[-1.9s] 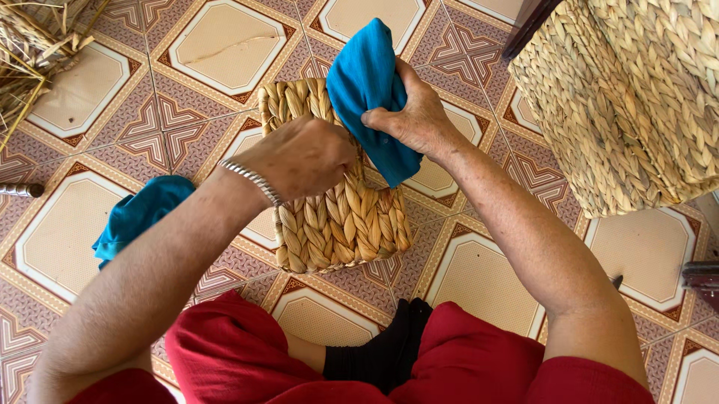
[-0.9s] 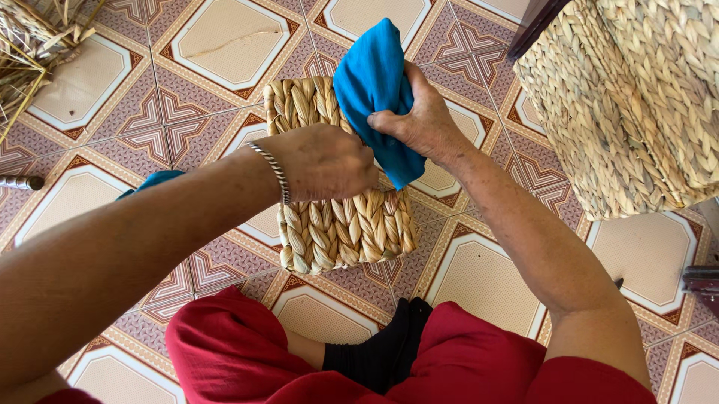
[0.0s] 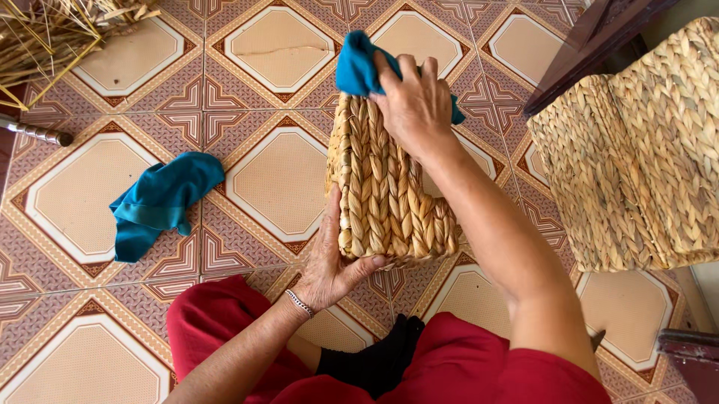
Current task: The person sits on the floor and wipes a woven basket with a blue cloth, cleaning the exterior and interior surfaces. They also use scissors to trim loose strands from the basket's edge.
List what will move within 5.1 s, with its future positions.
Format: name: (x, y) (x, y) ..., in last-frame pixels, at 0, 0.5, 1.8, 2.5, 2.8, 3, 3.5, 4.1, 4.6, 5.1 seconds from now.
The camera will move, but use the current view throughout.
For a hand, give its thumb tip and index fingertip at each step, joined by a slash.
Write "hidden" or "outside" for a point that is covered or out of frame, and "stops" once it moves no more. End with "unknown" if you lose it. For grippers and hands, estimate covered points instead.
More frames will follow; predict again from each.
small rectangular woven basket: (388, 180) (375, 164) (366, 179) (411, 183) (374, 186) (365, 190) (373, 200) stops
blue wiping cloth: (371, 70) (333, 204) (340, 163) (505, 180) (500, 200) (500, 205) (497, 224) (517, 209) stops
dark metal scissors: hidden hidden (584, 351) (584, 351) (584, 351) (584, 351) (584, 351) (575, 353) (574, 325) (485, 212)
left hand: (385, 263)/(332, 183) (373, 266)/(330, 188) (388, 278)/(362, 207) (330, 226)/(321, 215) (302, 208)/(293, 198) (301, 209)/(285, 194) (374, 220)/(378, 214) (389, 202)/(394, 202) (384, 203)/(388, 201) (380, 208)/(387, 206)
right hand: (372, 100)/(374, 66) (380, 228)/(368, 198) (397, 178)/(411, 152) (516, 193)/(518, 184) (481, 217)/(478, 215) (460, 224)/(459, 220) (469, 255)/(480, 246) (554, 376)/(570, 377) (561, 336)/(579, 344) (441, 257)/(451, 228)

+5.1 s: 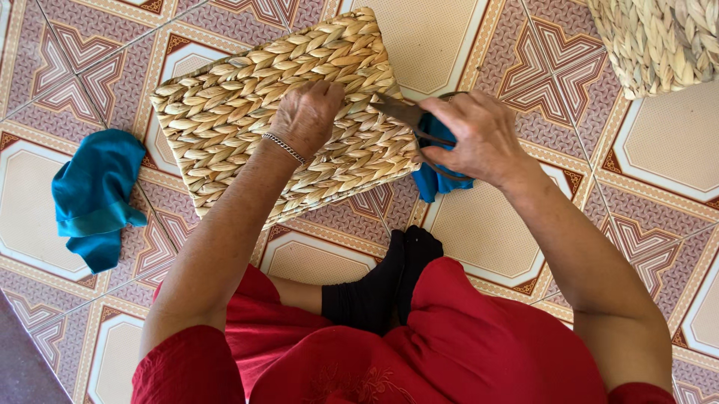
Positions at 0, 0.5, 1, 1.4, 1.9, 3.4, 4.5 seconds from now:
dark metal scissors: (425, 126) (398, 119) (397, 119) (435, 93) (495, 125) (184, 239) (531, 136)
left hand: (326, 100)/(334, 95) (335, 103)/(334, 98) (335, 105)/(335, 100) (292, 89)/(293, 90) (134, 190)/(135, 183) (188, 179)/(189, 167) (265, 234)/(181, 170)
right hand: (422, 151)/(425, 106) (405, 150)/(391, 106) (400, 142)/(386, 99) (434, 116)/(438, 77) (502, 125)/(515, 102) (287, 202)/(245, 170) (482, 125)/(495, 93)

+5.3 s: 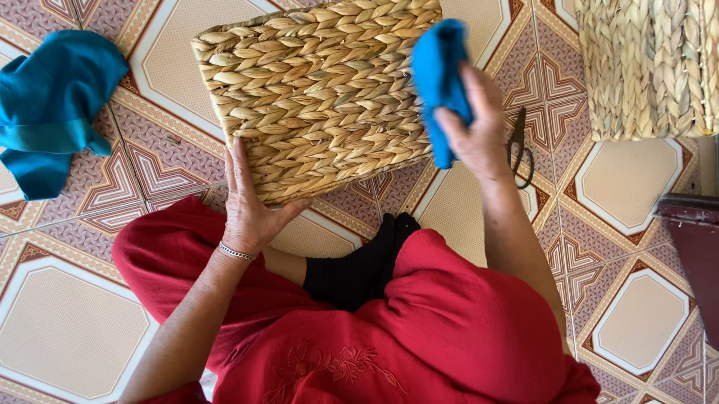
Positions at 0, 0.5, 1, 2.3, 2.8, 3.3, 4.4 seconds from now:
small rectangular woven basket: (326, 99) (341, 88) (335, 91) (357, 102) (359, 98) (365, 91) (346, 96)
blue wiping cloth: (440, 88) (270, 156) (394, 36) (394, 89) (446, 60) (256, 202) (449, 110)
left hand: (307, 203)/(230, 135) (304, 200)/(241, 139) (302, 202)/(230, 135) (314, 209)/(249, 148) (317, 208)/(252, 147) (320, 208)/(259, 148) (312, 201)/(248, 140)
right hand: (443, 108)/(470, 64) (313, 167)/(297, 144) (394, 60)/(405, 16) (421, 101)/(414, 77) (439, 75)/(461, 27) (319, 180)/(287, 173) (456, 131)/(470, 89)

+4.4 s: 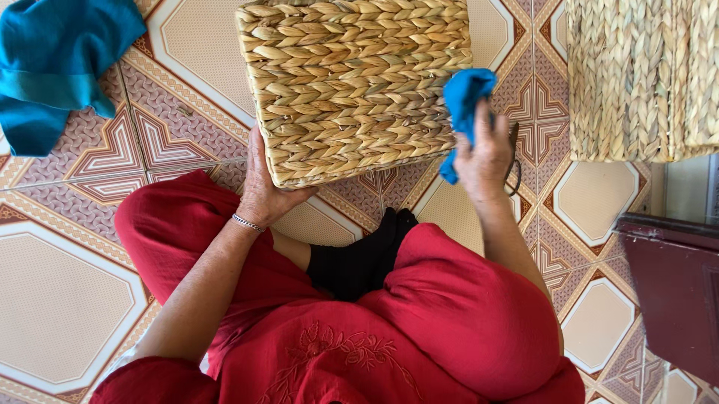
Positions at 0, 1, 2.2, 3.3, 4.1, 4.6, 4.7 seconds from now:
small rectangular woven basket: (357, 88) (359, 82) (359, 86) (385, 69) (378, 67) (358, 75) (361, 78)
blue wiping cloth: (465, 110) (482, 123) (346, 150) (535, 83) (379, 53) outside outside
left hand: (319, 185)/(266, 114) (365, 174)/(371, 165) (236, 91)/(247, 88) (249, 104)/(235, 69) (249, 94)/(230, 53) (252, 104)/(233, 56) (256, 103)/(236, 57)
right hand: (459, 134)/(478, 95) (475, 137)/(501, 109) (379, 158)/(363, 135) (526, 91)/(552, 67) (410, 76)/(410, 39) (482, 31)/outside (469, 33)/(489, 6)

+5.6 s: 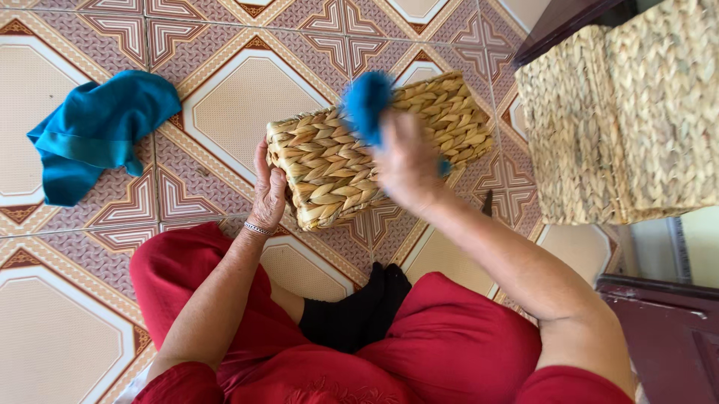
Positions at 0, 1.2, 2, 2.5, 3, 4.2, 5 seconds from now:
small rectangular woven basket: (376, 151) (382, 143) (379, 117) (343, 106) (378, 105) (363, 167) (358, 175)
blue wiping cloth: (371, 110) (337, 145) (503, 76) (478, 94) (389, 146) (409, 249) (409, 249)
dark metal scissors: (486, 210) (486, 210) (486, 210) (486, 210) (486, 210) (483, 239) (441, 288)
left hand: (282, 168)/(267, 138) (269, 180)/(281, 188) (326, 178)/(283, 138) (314, 206)/(243, 158) (334, 171)/(283, 128) (280, 211)/(292, 185) (345, 235)/(337, 238)
right hand: (376, 151)/(383, 127) (364, 161)/(357, 128) (488, 100)/(502, 63) (459, 115)/(469, 85) (398, 175)/(408, 145) (481, 259)/(491, 245) (442, 303)/(427, 265)

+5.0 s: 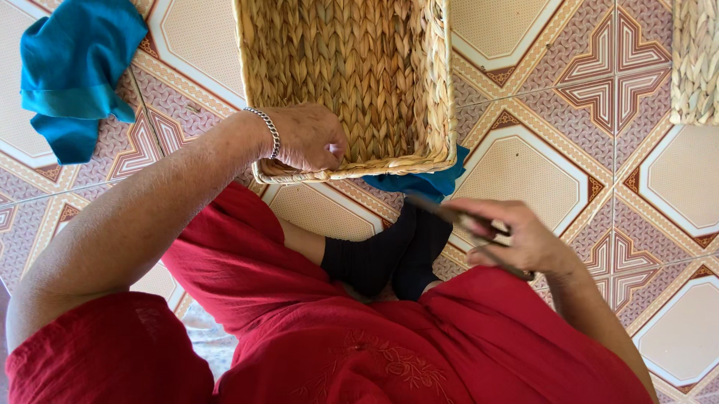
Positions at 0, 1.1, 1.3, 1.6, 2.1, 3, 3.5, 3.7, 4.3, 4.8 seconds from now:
small rectangular woven basket: (346, 79) (356, 89) (356, 89) (356, 89) (356, 89) (352, 60) (354, 46) (357, 30) outside outside
blue wiping cloth: (425, 182) (425, 182) (425, 182) (425, 182) (425, 182) (425, 182) (425, 182) (409, 183) (403, 158) outside
dark metal scissors: (472, 230) (404, 222) (400, 223) (398, 221) (396, 222) (553, 169) stops
left hand: (335, 168)/(330, 170) (358, 155)/(345, 162) (337, 158)/(332, 163) (335, 153)/(334, 152) (332, 156)/(333, 152) (358, 192)/(356, 176) (361, 190)/(357, 178) (359, 183)/(340, 173) outside outside
right hand: (466, 254)/(452, 203) (394, 232)/(378, 199) (390, 236)/(379, 196) (388, 237)/(382, 197) (390, 235)/(377, 205) (539, 178)/(555, 155) (445, 182)/(464, 163) (410, 192)/(425, 162) (421, 155)/(417, 129) outside

